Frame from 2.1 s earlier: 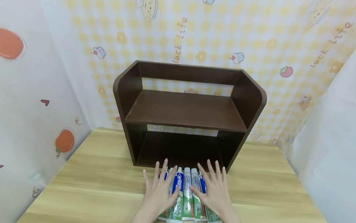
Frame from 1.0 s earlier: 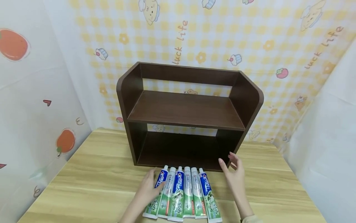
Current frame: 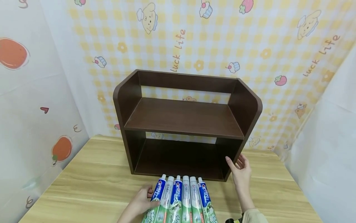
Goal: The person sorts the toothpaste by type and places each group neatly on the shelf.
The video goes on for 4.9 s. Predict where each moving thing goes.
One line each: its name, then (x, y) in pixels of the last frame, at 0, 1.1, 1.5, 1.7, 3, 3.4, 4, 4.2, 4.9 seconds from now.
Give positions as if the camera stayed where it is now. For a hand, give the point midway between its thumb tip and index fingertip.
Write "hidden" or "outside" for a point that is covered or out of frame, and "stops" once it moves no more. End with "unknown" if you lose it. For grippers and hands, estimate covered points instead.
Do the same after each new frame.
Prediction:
blue and green toothpaste tube: (155, 202) (156, 202) (155, 204) (155, 204) (181, 183) (190, 164) (199, 141) (203, 133) (217, 116)
left hand: (153, 196) (154, 207) (152, 210) (151, 211) (178, 188) (187, 172) (196, 146) (201, 138) (215, 118)

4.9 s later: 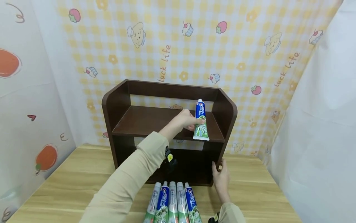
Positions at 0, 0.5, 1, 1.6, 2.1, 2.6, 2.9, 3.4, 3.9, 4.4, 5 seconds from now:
left hand: (198, 122) (203, 119) (204, 120) (199, 123) (184, 127) (172, 147) (164, 163) (155, 179) (151, 189) (149, 198) (152, 204)

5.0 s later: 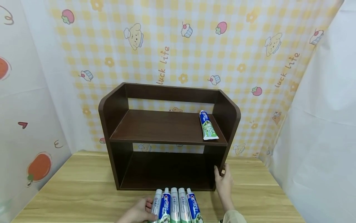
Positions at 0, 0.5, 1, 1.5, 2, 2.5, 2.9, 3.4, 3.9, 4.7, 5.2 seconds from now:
silver and green toothpaste tube: (155, 209) (155, 210) (154, 210) (155, 203) (166, 194) (179, 184) (188, 176) (194, 174) (197, 171) (197, 169) (197, 168)
left hand: (153, 214) (154, 218) (153, 218) (153, 212) (164, 198) (178, 184) (186, 176) (192, 171) (195, 168) (196, 167) (196, 165)

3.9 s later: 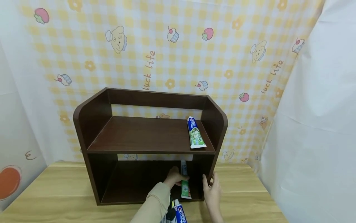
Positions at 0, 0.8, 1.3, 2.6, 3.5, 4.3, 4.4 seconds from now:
left hand: (183, 177) (185, 175) (185, 172) (166, 183) (152, 209) outside outside

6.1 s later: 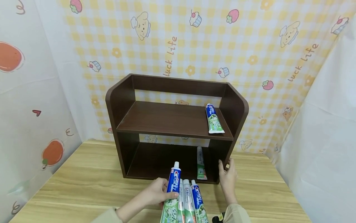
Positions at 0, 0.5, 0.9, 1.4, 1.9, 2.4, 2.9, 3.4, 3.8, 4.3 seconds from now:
blue and green toothpaste tube: (173, 194) (175, 188) (174, 172) (176, 148) (181, 129) (182, 114) (182, 111) (182, 115) (181, 117) (181, 118)
left hand: (174, 196) (176, 187) (174, 171) (177, 148) (181, 129) (182, 113) (182, 110) (179, 112) stops

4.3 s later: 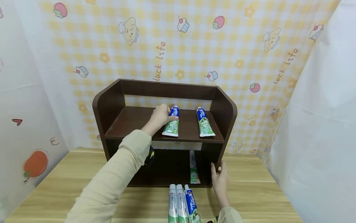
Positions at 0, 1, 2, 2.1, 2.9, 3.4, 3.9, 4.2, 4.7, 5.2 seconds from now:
silver and green toothpaste tube: (173, 206) (173, 206) (173, 206) (173, 206) (173, 206) (173, 206) (173, 207) (173, 207) (171, 197) (172, 189)
left hand: (172, 117) (164, 134) (171, 177) (170, 183) (172, 198) (174, 205) (175, 208) (174, 210) (170, 199) (171, 189)

